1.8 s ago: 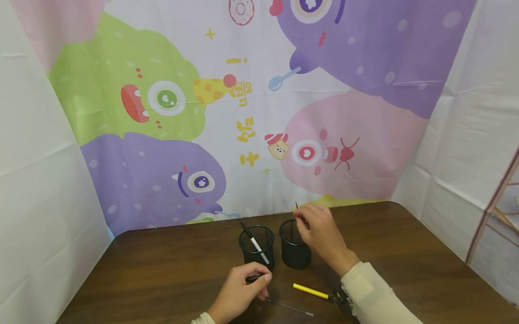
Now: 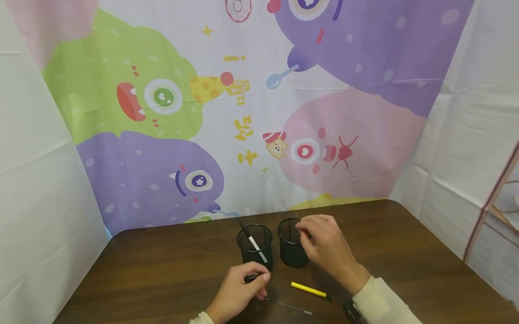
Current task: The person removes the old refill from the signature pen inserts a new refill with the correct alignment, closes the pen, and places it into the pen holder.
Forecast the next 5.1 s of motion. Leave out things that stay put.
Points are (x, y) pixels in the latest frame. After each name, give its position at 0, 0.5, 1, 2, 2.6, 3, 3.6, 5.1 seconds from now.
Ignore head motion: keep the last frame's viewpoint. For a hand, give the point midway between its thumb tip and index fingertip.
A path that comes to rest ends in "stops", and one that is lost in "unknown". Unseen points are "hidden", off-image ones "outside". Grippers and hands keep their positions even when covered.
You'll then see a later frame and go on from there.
thin pen refill: (305, 229) (301, 239) (299, 246) (297, 248) (295, 254) (295, 257) (293, 262) (288, 273)
right hand: (296, 226) (291, 235) (288, 240) (289, 245) (284, 247) (284, 250) (282, 255) (277, 270)

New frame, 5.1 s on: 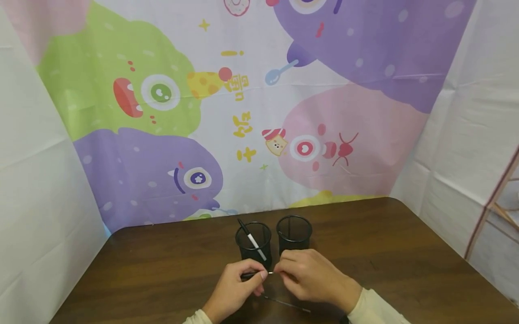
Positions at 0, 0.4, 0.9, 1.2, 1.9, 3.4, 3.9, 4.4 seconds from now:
thin pen refill: (287, 272) (286, 275) (285, 276) (282, 270) (279, 269) (273, 270) (271, 274) (270, 275)

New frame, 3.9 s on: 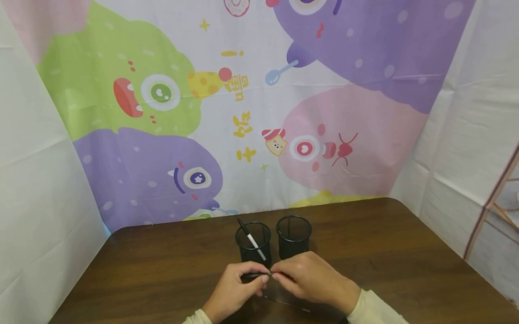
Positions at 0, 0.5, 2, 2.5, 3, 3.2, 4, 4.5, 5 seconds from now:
right hand: (270, 270) (268, 269) (271, 268) (271, 269) (273, 268) (277, 268) (287, 269) (291, 277) (295, 282)

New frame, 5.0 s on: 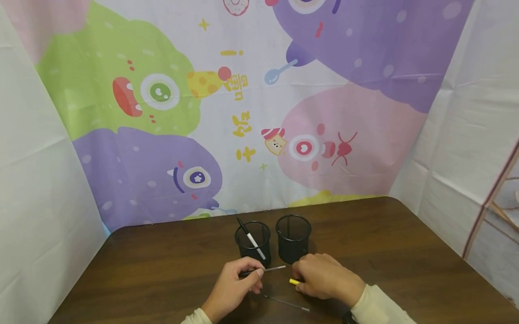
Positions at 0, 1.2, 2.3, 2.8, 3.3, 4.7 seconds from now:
yellow pen barrel: (298, 283) (298, 279) (295, 271) (296, 267) (295, 268) (299, 264)
right hand: (294, 281) (296, 274) (289, 267) (288, 262) stops

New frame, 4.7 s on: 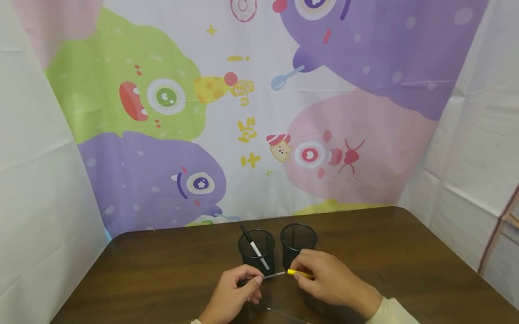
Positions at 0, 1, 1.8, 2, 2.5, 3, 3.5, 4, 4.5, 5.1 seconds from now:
yellow pen barrel: (305, 274) (304, 274) (303, 275) (303, 275) (302, 276) (300, 278) (297, 277) (296, 276) (293, 276) (291, 278)

